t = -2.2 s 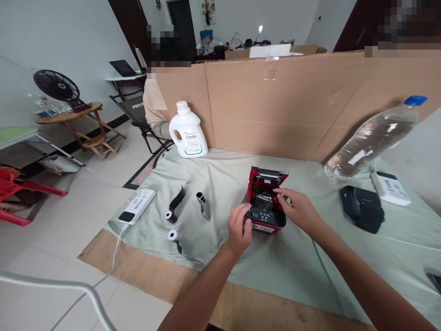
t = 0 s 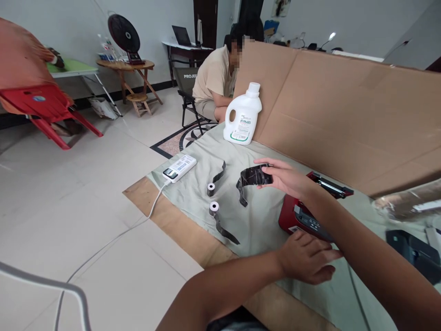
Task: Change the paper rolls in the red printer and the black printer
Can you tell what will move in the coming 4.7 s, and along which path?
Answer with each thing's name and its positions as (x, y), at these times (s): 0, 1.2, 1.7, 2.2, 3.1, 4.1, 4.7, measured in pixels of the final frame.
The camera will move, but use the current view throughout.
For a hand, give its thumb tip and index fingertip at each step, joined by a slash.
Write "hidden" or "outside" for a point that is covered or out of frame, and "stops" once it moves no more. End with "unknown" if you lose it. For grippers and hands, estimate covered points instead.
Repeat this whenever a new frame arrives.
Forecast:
black paper roll with white core: (259, 175) (200, 181) stops
black paper roll with white core: (211, 189) (211, 189) (211, 189) (220, 178) (323, 224) (310, 213) hidden
right hand: (262, 170)/(257, 165) (203, 184)/(198, 176) (223, 188)/(220, 193) (215, 182)/(218, 180) (338, 234)/(336, 226) (325, 204)/(320, 209) (336, 220)/(332, 214)

